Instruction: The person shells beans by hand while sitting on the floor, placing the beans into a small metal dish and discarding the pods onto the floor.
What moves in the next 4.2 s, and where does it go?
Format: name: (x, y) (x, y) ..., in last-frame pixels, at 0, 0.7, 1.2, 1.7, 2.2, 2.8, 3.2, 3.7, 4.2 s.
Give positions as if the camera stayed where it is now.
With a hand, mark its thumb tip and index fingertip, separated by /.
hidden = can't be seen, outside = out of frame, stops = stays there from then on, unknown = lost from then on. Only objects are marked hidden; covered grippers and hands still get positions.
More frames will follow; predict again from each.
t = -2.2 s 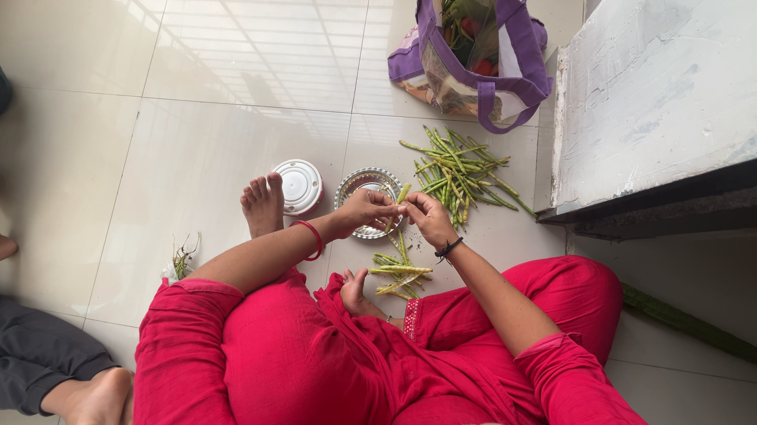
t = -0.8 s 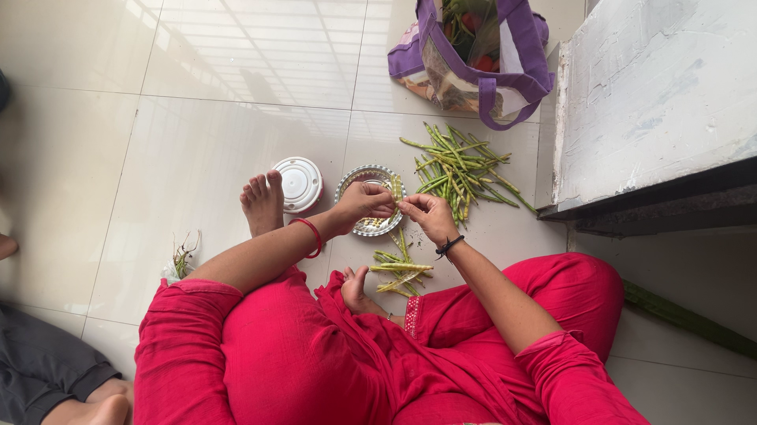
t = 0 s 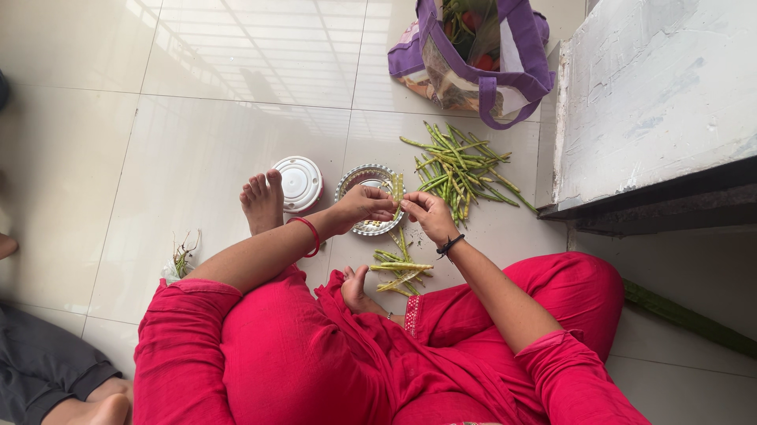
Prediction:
green bean pod: (397, 195) (398, 193) (396, 192) (399, 198) (427, 192) (411, 196) (403, 199) (399, 199) (396, 197)
left hand: (394, 203)/(393, 205) (397, 202)/(396, 206) (394, 200)/(394, 203) (392, 197)/(394, 202) (383, 218)/(380, 225) (395, 206)/(394, 207) (394, 199)/(391, 200) (397, 203)/(395, 200) (390, 201)/(394, 199)
right hand: (403, 204)/(400, 202) (405, 202)/(402, 200) (405, 201)/(402, 199) (407, 201)/(404, 198) (434, 185)/(430, 186) (411, 198)/(409, 192) (403, 203)/(402, 200) (408, 203)/(401, 203) (400, 208)/(402, 193)

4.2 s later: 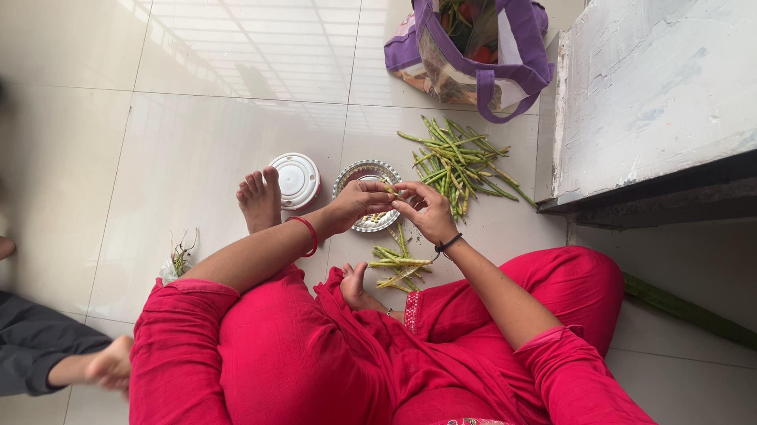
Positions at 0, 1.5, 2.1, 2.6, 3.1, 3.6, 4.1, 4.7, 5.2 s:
green bean pod: (394, 192) (396, 192) (392, 196) (392, 195) (386, 247) hidden hidden hidden hidden
long green bean pod: hidden hidden hidden hidden hidden hidden (454, 172) (401, 188) (400, 197)
left hand: (388, 196)/(392, 194) (388, 191)/(397, 188) (383, 186)/(390, 191) (385, 194)/(391, 191) (370, 186)/(377, 181) (365, 192)/(373, 187) (366, 185)/(372, 180) (402, 199)/(403, 191) (396, 204)/(397, 196)
right hand: (398, 203)/(399, 188) (402, 195)/(400, 196) (399, 198)/(398, 199) (400, 197)/(399, 197) (387, 240)/(384, 236) (442, 179)/(446, 175) (449, 174)/(456, 172) (408, 191)/(407, 182) (406, 200)/(407, 198)

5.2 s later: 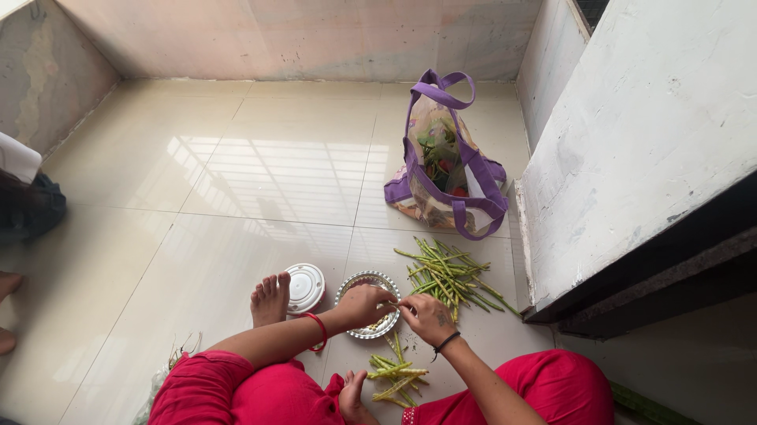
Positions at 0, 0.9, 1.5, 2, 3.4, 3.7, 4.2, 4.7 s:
long green bean pod: (396, 305) (400, 303) (365, 299) (383, 318) (393, 321) (395, 326) (395, 322) (404, 326)
left hand: (393, 311)/(394, 304) (399, 304)/(397, 302) (372, 269)/(373, 269) (396, 300)/(396, 306) (395, 302)/(397, 310) (396, 306)/(396, 309) (390, 299)/(390, 302) (388, 306)/(391, 303)
right hand: (402, 307)/(403, 306) (408, 300)/(402, 300) (397, 369)/(392, 364) (405, 302)/(401, 298) (402, 303)/(399, 303) stops

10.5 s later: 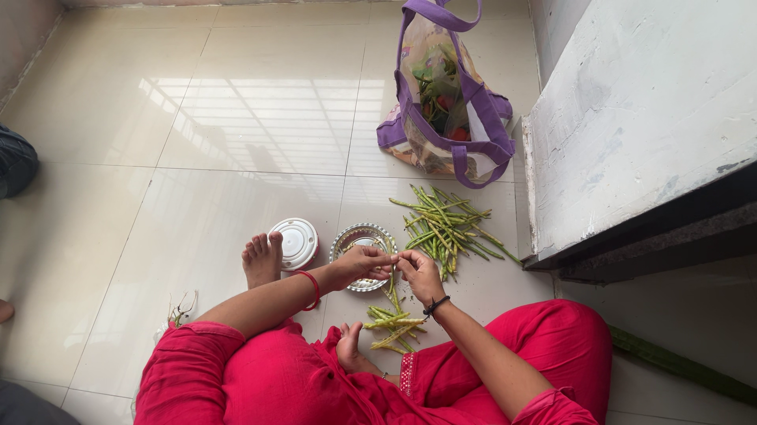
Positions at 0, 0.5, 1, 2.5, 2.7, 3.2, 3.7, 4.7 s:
long green bean pod: (393, 268) (394, 268) (391, 263) (393, 263) (394, 263) (389, 259) (390, 259) (394, 252)

